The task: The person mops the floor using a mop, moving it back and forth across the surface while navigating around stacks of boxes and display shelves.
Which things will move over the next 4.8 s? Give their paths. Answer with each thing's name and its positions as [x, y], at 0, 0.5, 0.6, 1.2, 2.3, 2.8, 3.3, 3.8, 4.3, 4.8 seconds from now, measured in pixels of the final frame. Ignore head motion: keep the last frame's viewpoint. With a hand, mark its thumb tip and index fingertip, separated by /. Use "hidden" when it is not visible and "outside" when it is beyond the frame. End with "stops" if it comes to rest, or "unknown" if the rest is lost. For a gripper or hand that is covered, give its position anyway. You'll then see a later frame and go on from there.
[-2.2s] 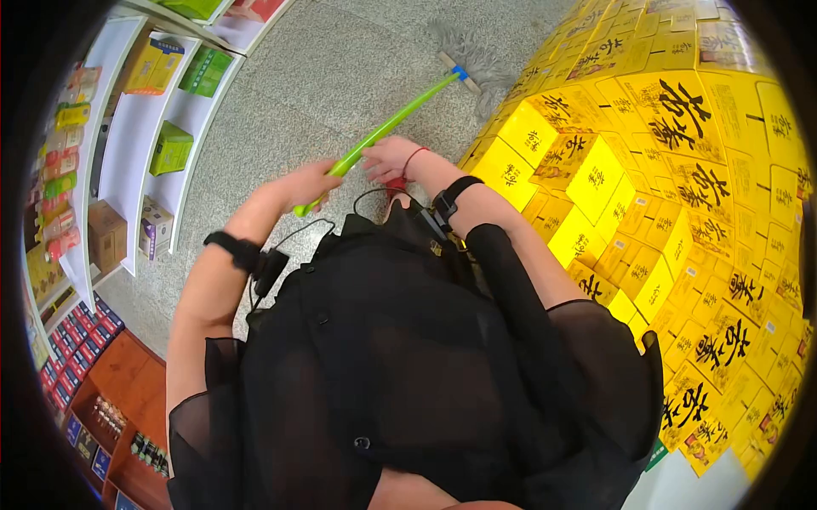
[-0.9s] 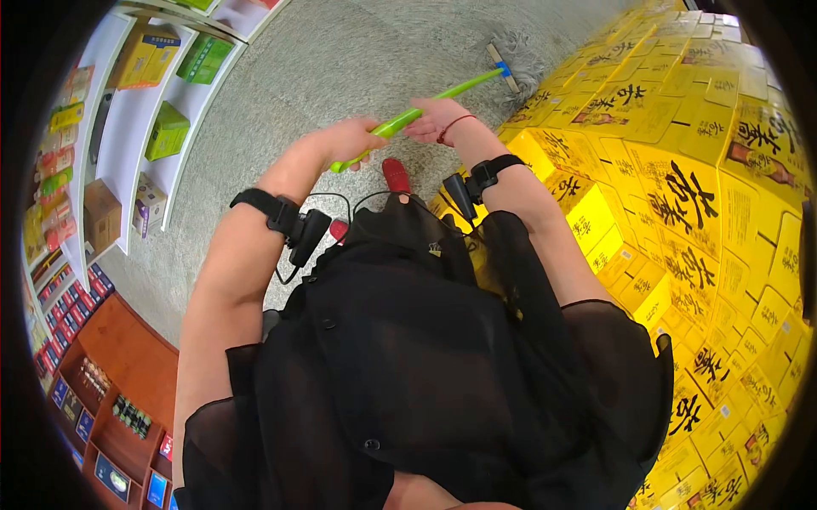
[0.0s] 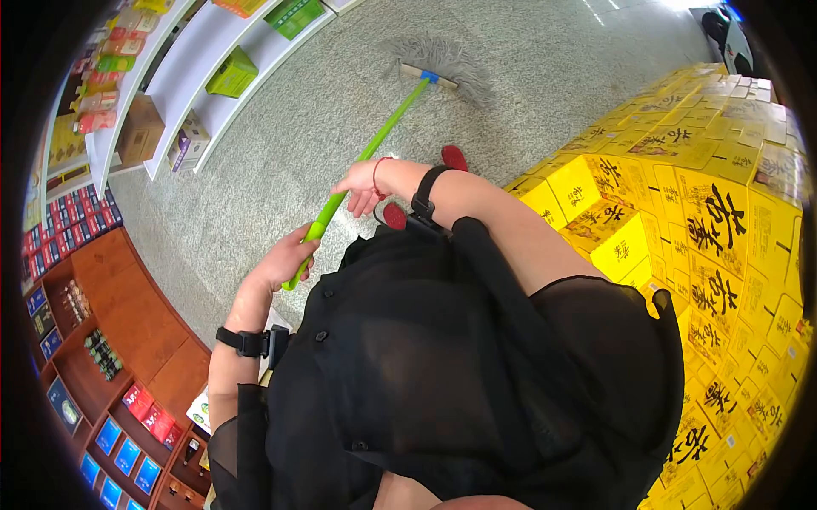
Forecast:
green-handled string mop: [377, 140] [490, 25] [501, 15] [448, 44] outside outside [425, 13] outside outside outside
left hand: [318, 241]/[322, 226] [463, 58]/[459, 63] [480, 42]/[475, 47] [399, 95]/[399, 95] outside/[442, 3] outside [378, 70]/[377, 71] [384, 17]/[381, 22] outside outside
right hand: [333, 191]/[344, 196] [455, 48]/[451, 59] [470, 35]/[464, 44] [394, 99]/[404, 110] outside/[430, 8] outside [380, 57]/[390, 76] [388, 22]/[391, 42] outside outside

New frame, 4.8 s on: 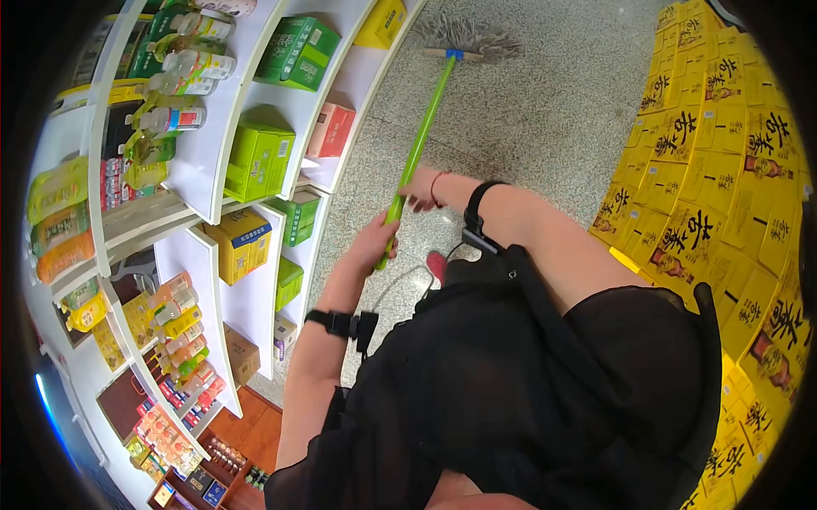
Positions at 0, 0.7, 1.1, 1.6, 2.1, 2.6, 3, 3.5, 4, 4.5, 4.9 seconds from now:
green-handled string mop: [423, 134] [395, 253] [493, 138] [545, 95] [451, 183] [409, 273] [515, 315] [564, 362] [601, 305] [660, 195] [634, 234]
left hand: [398, 224]/[402, 220] [345, 345]/[345, 322] [434, 207]/[434, 198] [504, 140]/[502, 137] [365, 253]/[371, 236] [327, 324]/[335, 309] [472, 332]/[469, 328] [548, 376]/[541, 377] [590, 337]/[584, 338] [651, 228]/[641, 231] [624, 274]/[610, 274]
right hand: [398, 191]/[407, 202] [375, 292]/[383, 285] [455, 161]/[455, 176] [506, 105]/[509, 120] [397, 207]/[410, 224] [368, 284]/[373, 287] [484, 337]/[484, 317] [527, 410]/[541, 392] [570, 375]/[588, 361] [644, 267]/[658, 251] [609, 339]/[624, 322]

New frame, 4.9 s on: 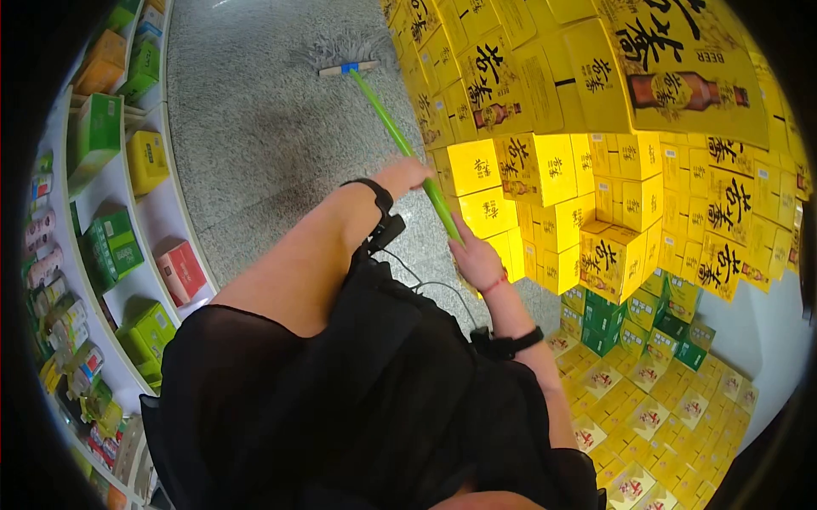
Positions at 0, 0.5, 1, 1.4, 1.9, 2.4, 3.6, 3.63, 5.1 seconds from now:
green-handled string mop: [397, 136] [409, 288] [382, 215] [328, 80] [280, 169] [246, 273] [148, 155] [149, 162] [124, 83]
left hand: [434, 170]/[424, 183] [441, 327]/[430, 316] [416, 260]/[409, 263] [359, 116]/[353, 125] [318, 203]/[318, 215] [303, 295]/[299, 302] [185, 165]/[192, 176] [187, 173]/[194, 184] [148, 83]/[148, 93]
right hand: [452, 244]/[458, 215] [449, 404]/[456, 382] [422, 340]/[432, 312] [346, 173]/[360, 143] [328, 292]/[329, 254] [320, 388]/[309, 360] [170, 225]/[168, 196] [173, 235]/[170, 204] [119, 122]/[130, 99]

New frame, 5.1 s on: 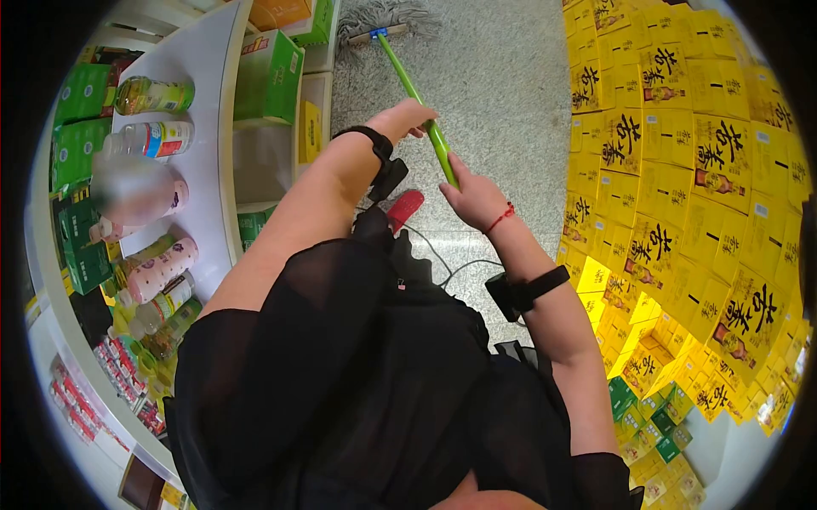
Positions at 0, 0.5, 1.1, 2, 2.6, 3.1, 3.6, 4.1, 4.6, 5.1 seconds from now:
green-handled string mop: [412, 94] [429, 159] [452, 249] [455, 17] [505, 163] [527, 195] [569, 45] [579, 77] [570, 217] [599, 144]
left hand: [439, 117]/[429, 125] [459, 200]/[453, 205] [486, 284]/[467, 284] [473, 45]/[462, 58] [524, 225]/[504, 226] [536, 244]/[509, 238] [571, 74]/[558, 81] [582, 112]/[570, 118] [571, 267]/[547, 263] [597, 179]/[583, 185]
right hand: [445, 188]/[455, 156] [473, 292]/[480, 255] [492, 381]/[502, 354] [497, 82]/[502, 65] [534, 312]/[548, 282] [531, 334]/[548, 306] [585, 102]/[591, 93] [601, 163]/[607, 148] [580, 354]/[593, 331] [614, 249]/[623, 228]

